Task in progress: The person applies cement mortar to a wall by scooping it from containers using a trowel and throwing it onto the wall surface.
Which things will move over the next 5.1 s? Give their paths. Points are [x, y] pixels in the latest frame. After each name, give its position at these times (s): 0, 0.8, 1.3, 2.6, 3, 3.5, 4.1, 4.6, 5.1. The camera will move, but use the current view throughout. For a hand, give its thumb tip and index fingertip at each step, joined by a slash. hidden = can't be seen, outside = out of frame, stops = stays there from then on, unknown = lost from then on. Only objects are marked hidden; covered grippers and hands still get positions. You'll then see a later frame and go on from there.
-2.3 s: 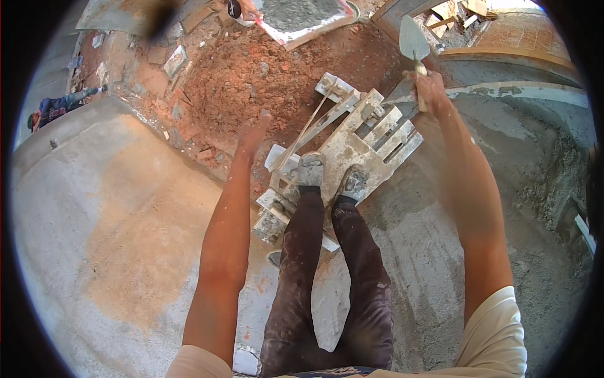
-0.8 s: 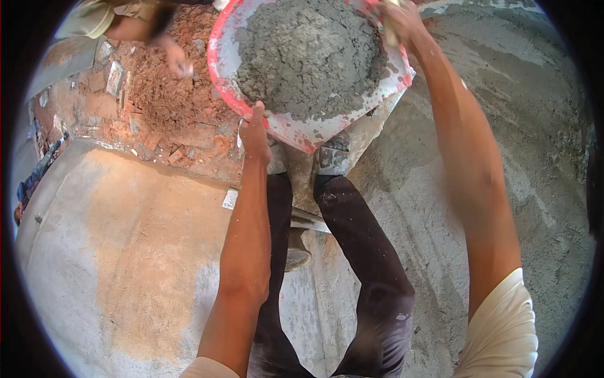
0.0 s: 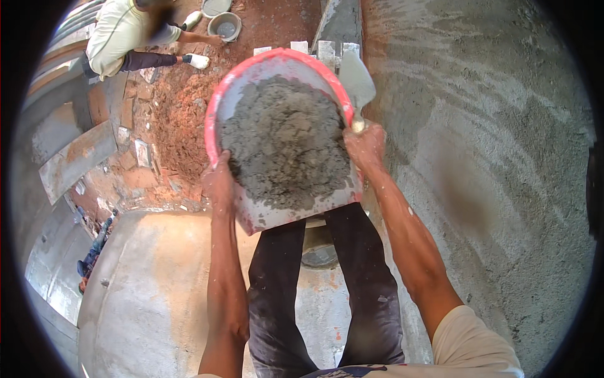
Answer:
metal trowel with wooden handle: [357, 93] [396, 74] [387, 89] [400, 98] [400, 106] [401, 107] [385, 124] [352, 271] [326, 258]
red-rimmed mortar pan: [283, 140] [317, 100] [310, 105] [309, 94] [309, 94] [312, 104] [296, 88] [324, 90] [324, 90]
small water bucket with wire handle: [320, 251] [320, 251] [320, 251] [320, 251] [320, 251] [320, 251] [320, 251] [320, 251] [330, 244]
left hand: [225, 150]/[232, 154] [254, 92]/[256, 101] [257, 95]/[260, 101] [250, 141]/[249, 141] [297, 198]/[297, 196] [395, 117]/[392, 101] [379, 106]/[382, 97] [259, 204]/[257, 198] [239, 217]/[234, 210]
right hand: [348, 129]/[353, 130] [380, 94]/[389, 97] [383, 90]/[389, 90] [388, 103]/[383, 103] [405, 89]/[398, 91] [396, 90]/[388, 93] [386, 141]/[393, 140] [339, 264]/[335, 261] [318, 249]/[314, 243]

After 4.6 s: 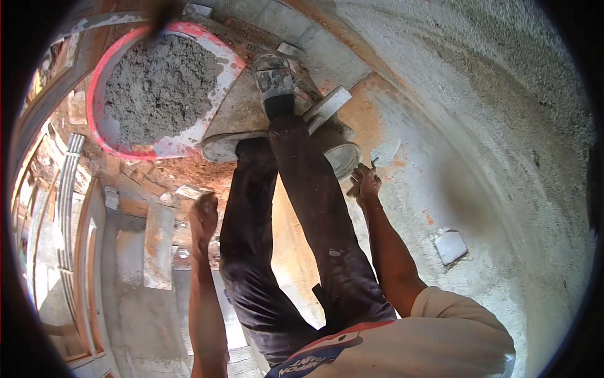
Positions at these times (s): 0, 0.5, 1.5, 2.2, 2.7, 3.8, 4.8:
metal trowel with wooden handle: [379, 159] [346, 160] [393, 171] [117, 205] [119, 214] [386, 171] [377, 197]
small water bucket with wire handle: [341, 159] [314, 158] [337, 145] [147, 173] [145, 177] [313, 159] [342, 164]
left hand: [207, 200]/[206, 194] [196, 228]/[195, 223] [262, 195]/[262, 184] [192, 206]/[197, 191] [194, 213]/[199, 201] [222, 195]/[227, 188] [223, 167]/[226, 164]
right hand: [357, 162]/[354, 161] [330, 160]/[323, 155] [372, 190]/[372, 199] [149, 224]/[158, 194] [153, 229]/[154, 200] [356, 207]/[352, 214] [366, 194]/[365, 195]

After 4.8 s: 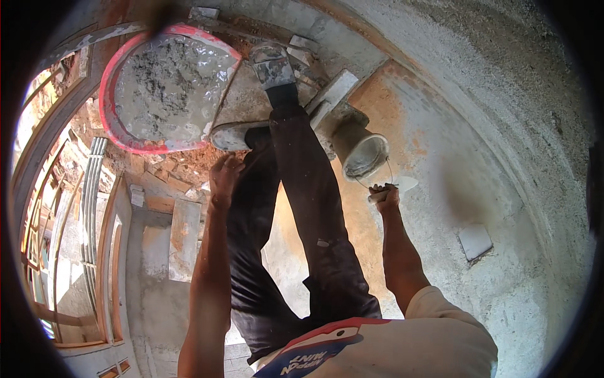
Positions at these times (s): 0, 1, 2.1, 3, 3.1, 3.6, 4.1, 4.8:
metal trowel with wooden handle: [398, 186] hidden [373, 160] [379, 146] [375, 142] [434, 146] [340, 89] [190, 79]
aluminium straightedge: [327, 98] [334, 97] [389, 147] [362, 157] stops
left hand: [233, 155]/[237, 153] [207, 234]/[208, 233] [213, 229]/[214, 227] [233, 239]/[233, 236] [236, 244]/[236, 241] [273, 238]/[271, 231] [287, 239]/[282, 228] [265, 170]/[268, 162]
right hand: [387, 182]/[386, 184] [323, 142]/[325, 142] [360, 170]/[361, 184] [374, 164]/[383, 174] [375, 164]/[387, 172] [431, 175]/[438, 185] [359, 136]/[367, 118] [193, 78]/[207, 75]

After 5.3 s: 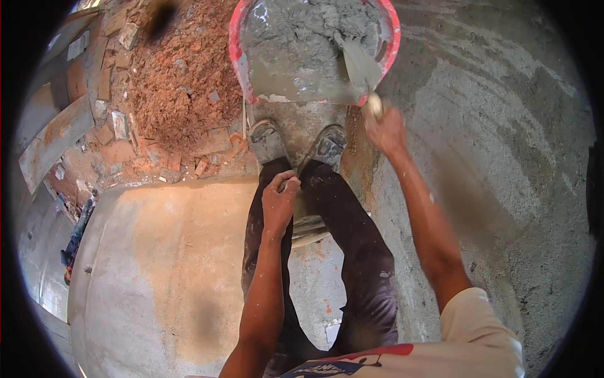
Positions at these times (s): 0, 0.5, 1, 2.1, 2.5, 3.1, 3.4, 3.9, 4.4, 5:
metal trowel with wooden handle: [362, 74] [337, 41] [366, 78] [335, 44] [370, 25] [310, 53] [347, 38] [287, 56] [346, 104] [353, 49]
left hand: [295, 180]/[294, 175] [299, 177]/[298, 172] [301, 170]/[301, 166] [291, 168]/[294, 164] stops
right hand: [363, 106]/[374, 104] [351, 46]/[349, 55] [374, 98]/[381, 104] [340, 51]/[341, 61] [385, 46]/[380, 61] [310, 64]/[311, 74] [354, 64]/[348, 74] [285, 62]/[283, 74] [347, 122]/[350, 132] [364, 76]/[375, 75]

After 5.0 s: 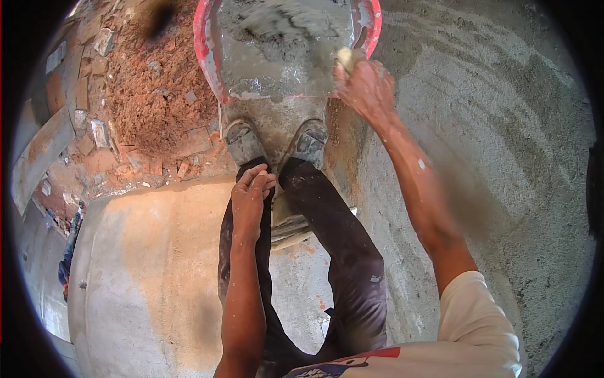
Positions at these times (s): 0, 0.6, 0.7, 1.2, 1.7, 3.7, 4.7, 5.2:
metal trowel with wooden handle: [330, 40] [342, 41] [350, 44] [321, 67] [314, 45] [266, 110] [323, 24] [358, 88]
right hand: [342, 68]/[356, 67] [347, 62]/[362, 59] [354, 80]/[368, 77] [324, 85]/[334, 90] [305, 55]/[311, 73] [281, 112]/[286, 117] [343, 55]/[351, 48] [343, 111]/[354, 111]

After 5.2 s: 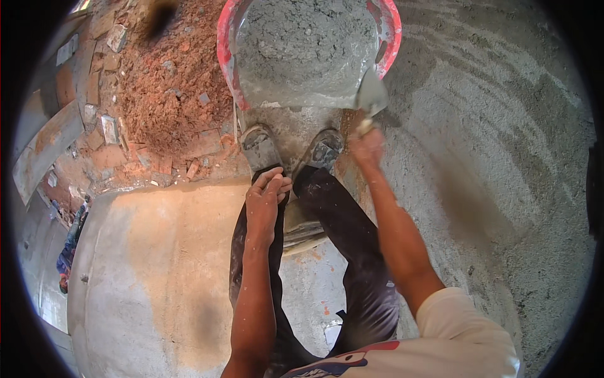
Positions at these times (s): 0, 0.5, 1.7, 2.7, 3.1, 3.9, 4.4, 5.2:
metal trowel with wooden handle: [371, 100] [365, 110] [336, 51] [329, 84] [319, 66] [475, 65] hidden [386, 137]
left hand: [278, 177]/[281, 172] [279, 178]/[282, 174] [282, 178]/[284, 172] [281, 178]/[283, 174] [282, 178]/[284, 172] [257, 264]/[246, 250] [208, 274]/[212, 266] [275, 275]/[250, 267]
right hand: [355, 123]/[366, 123] [334, 125]/[342, 130] [322, 71]/[331, 81] [325, 110]/[326, 115] [314, 80]/[324, 89] [469, 193]/[465, 175] unknown

